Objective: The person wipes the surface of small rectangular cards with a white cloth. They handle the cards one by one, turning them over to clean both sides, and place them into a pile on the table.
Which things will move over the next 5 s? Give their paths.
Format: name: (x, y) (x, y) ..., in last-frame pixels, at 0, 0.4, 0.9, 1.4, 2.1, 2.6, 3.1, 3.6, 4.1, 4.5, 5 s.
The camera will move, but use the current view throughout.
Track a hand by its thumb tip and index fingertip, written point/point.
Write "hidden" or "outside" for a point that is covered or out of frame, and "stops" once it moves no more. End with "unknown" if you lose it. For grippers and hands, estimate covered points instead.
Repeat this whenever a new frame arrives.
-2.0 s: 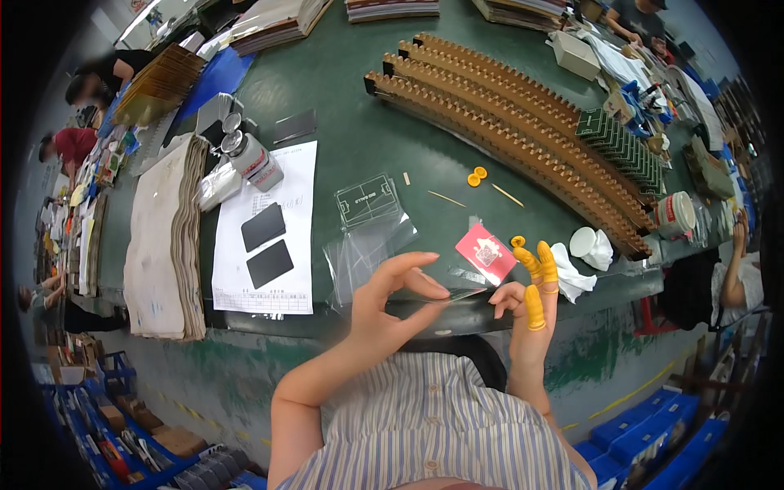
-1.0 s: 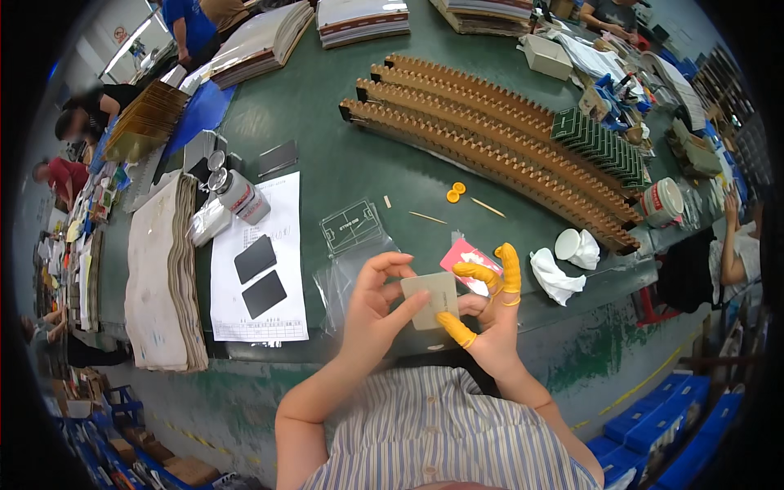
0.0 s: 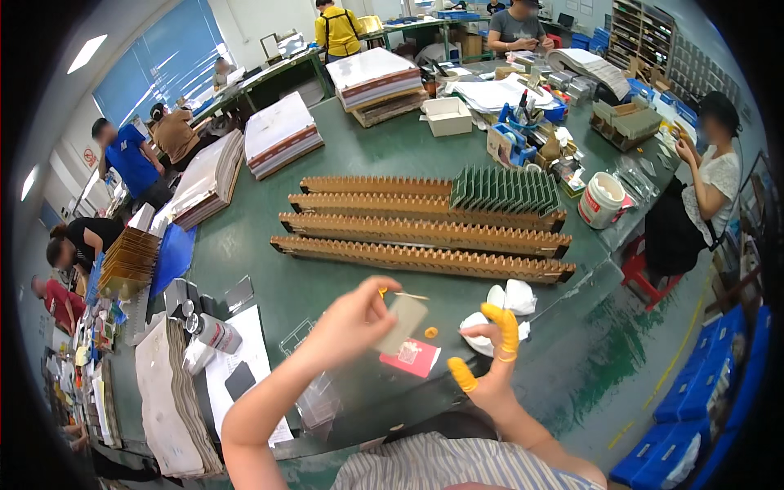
green and cream soccer-field card: (399, 323) (430, 181) (448, 172) (459, 186) stops
green and cream soccer-field card: (298, 339) (298, 339) (298, 339) (298, 339) (298, 339) (309, 333) (297, 338) (262, 381) (327, 414) (359, 401) (371, 395)
clear plastic card sleeve: (298, 339) (298, 339) (298, 339) (298, 339) (298, 339) (309, 333) (297, 338) (262, 381) (327, 414) (356, 403) (361, 401)
crumpled white cloth: (485, 333) (491, 331) (489, 329) (485, 330) (494, 321) (490, 319) (510, 328) stops
left hand: (397, 320)/(399, 290) (424, 177)/(414, 150) (445, 172)/(435, 149) (440, 189)/(428, 163) (285, 375)/(284, 367) (311, 347)/(294, 325) (293, 341)/(288, 339) (266, 389)/(263, 383) (330, 419)/(325, 413) (345, 415)/(359, 401) (345, 411)/(353, 415)
right hand: (450, 364)/(492, 313) (472, 348)/(503, 314) (479, 343)/(499, 312) (483, 339)/(493, 310) (492, 317)/(495, 294) (492, 314)/(491, 294) (463, 344)/(463, 323) (338, 410)/(325, 375) (348, 404)/(347, 363) (368, 394)/(369, 350) (390, 372)/(392, 339)

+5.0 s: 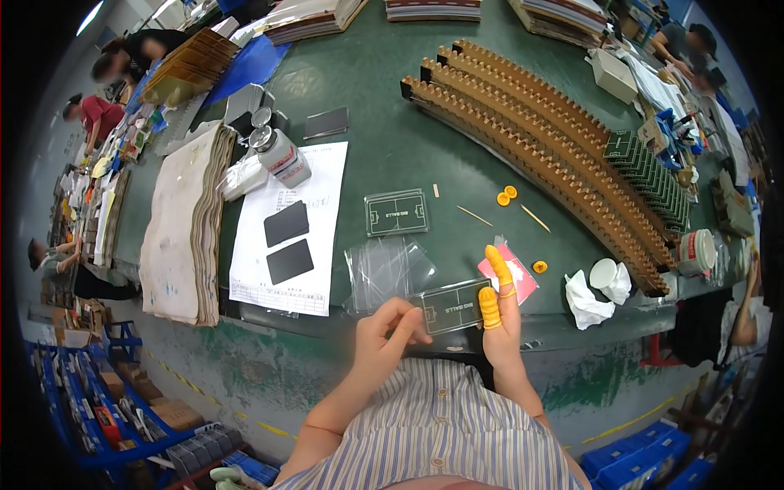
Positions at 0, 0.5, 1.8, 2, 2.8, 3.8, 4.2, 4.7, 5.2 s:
green and cream soccer-field card: (456, 307) (493, 298) (473, 318) (467, 311) (473, 318) (471, 327) (446, 324) (437, 325) (433, 321)
clear plastic card sleeve: (441, 310) (386, 270) hidden hidden hidden hidden hidden hidden hidden
left hand: (413, 313)/(417, 319) (359, 288)/(344, 269) (451, 325)/(448, 301) (444, 319)/(441, 296) (426, 308)/(443, 287) (450, 332)/(456, 322) (421, 326)/(414, 321) (437, 333)/(428, 332) (441, 332)/(441, 329)
right hand: (482, 289)/(494, 253) (529, 286)/(532, 252) (530, 304)/(522, 267) (557, 300)/(543, 262) (511, 311)/(536, 270) (496, 319)/(519, 284) (525, 296)/(540, 275) (508, 294)/(522, 271) (507, 292)/(521, 269)

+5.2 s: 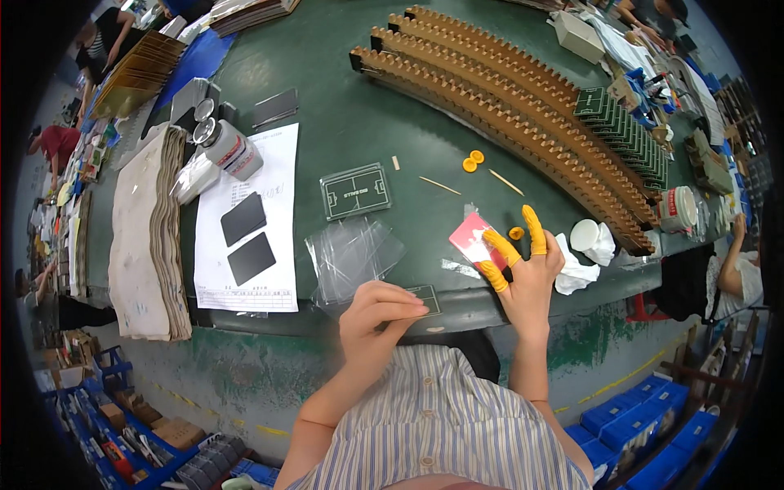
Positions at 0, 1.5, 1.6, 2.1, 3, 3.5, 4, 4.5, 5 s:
green and cream soccer-field card: (408, 304) (446, 315) (445, 313) (439, 315) (439, 314) (435, 311) stops
left hand: (418, 314)/(418, 312) (442, 325)/(439, 316) (434, 321)/(431, 315) (426, 324)/(430, 321) (426, 323)/(429, 319) (425, 319)/(429, 315) (421, 319)/(425, 316) stops
right hand: (484, 263)/(497, 237) (479, 312)/(513, 259) (475, 319)/(509, 275) (455, 335)/(458, 327) (455, 332)/(457, 318) (459, 325)/(460, 312) stops

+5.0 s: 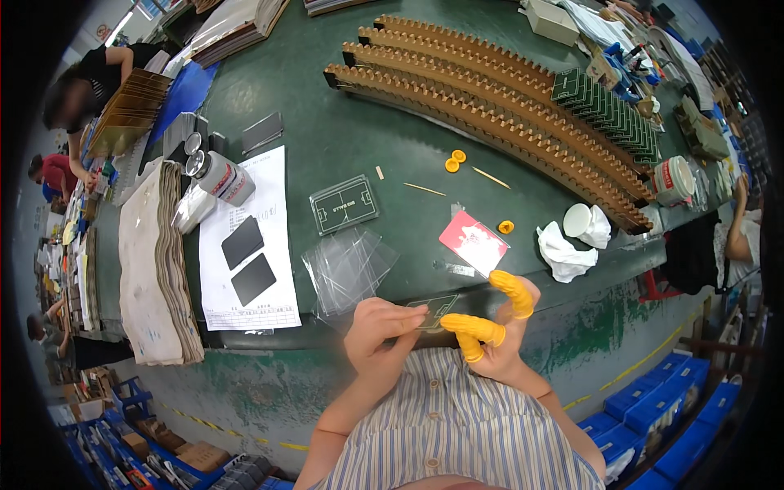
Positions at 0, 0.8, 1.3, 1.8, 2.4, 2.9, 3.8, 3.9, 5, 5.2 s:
green and cream soccer-field card: (426, 314) (426, 314) (408, 325) (410, 327) (398, 320) (412, 304) (421, 316) stops
left hand: (416, 324)/(419, 321) (417, 321)/(417, 321) (416, 329)/(386, 310) (418, 329)/(387, 313) (395, 320)/(378, 317) (410, 308)/(403, 301) (422, 326)/(415, 318) (422, 327)/(415, 319) (414, 327)/(407, 328) (416, 324)/(400, 327)
right hand: (456, 326)/(448, 315) (462, 322)/(450, 315) (463, 317)/(454, 307) (463, 317)/(451, 307) (494, 257)/(502, 235) (475, 257)/(485, 234) (468, 318)/(466, 306) (468, 319)/(466, 305) (464, 323)/(463, 310) (460, 326)/(458, 313)

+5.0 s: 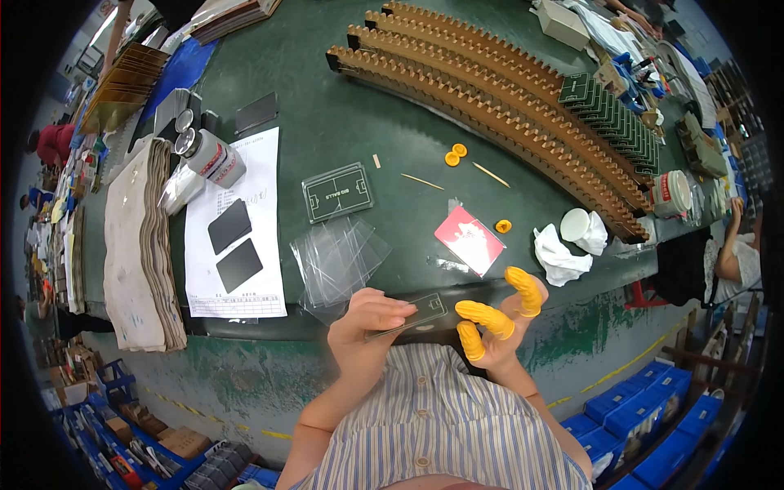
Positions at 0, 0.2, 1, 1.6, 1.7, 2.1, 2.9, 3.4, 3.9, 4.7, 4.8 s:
green and cream soccer-field card: (408, 315) (407, 313) (402, 309) (402, 307) (405, 306) (404, 312) (402, 317) (414, 334) (421, 315) (425, 277) (424, 277)
left hand: (405, 323)/(397, 324) (407, 320)/(391, 323) (404, 315)/(380, 313) (404, 314)/(379, 312) (404, 314)/(382, 313) (399, 317)/(392, 325) (400, 322)/(394, 330) (412, 337)/(404, 337) (417, 318)/(410, 321) (422, 286)/(411, 289) (422, 286)/(409, 291)
right hand: (456, 322)/(456, 309) (452, 324)/(451, 312) (436, 331)/(433, 313) (438, 327)/(439, 304) (443, 325)/(443, 304) (451, 321)/(444, 313) (453, 319)/(452, 305) (461, 334)/(465, 315) (450, 335)/(456, 316) (430, 316)/(434, 293) (425, 318)/(429, 296)

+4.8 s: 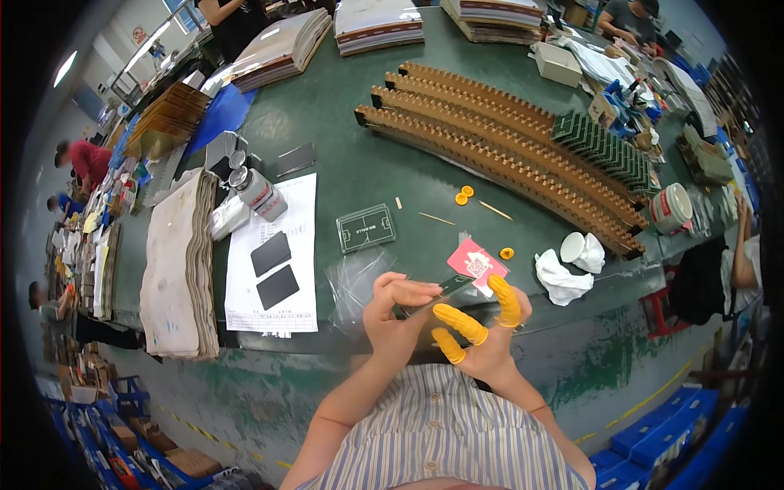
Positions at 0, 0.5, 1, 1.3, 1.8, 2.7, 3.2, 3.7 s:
green and cream soccer-field card: (436, 294) (429, 297) (425, 298) (417, 302) (418, 304) (423, 310) stops
left hand: (435, 303)/(423, 305) (428, 305)/(419, 306) (431, 303)/(417, 306) (423, 304)/(407, 307) (420, 308)/(406, 312) (425, 317)/(410, 320) stops
right hand: (438, 330)/(440, 310) (439, 329)/(443, 304) (447, 318)/(454, 296) (477, 291)/(492, 266) (472, 281)/(488, 258) (449, 334)/(457, 310) (448, 330)/(455, 307) (451, 326)/(457, 303)

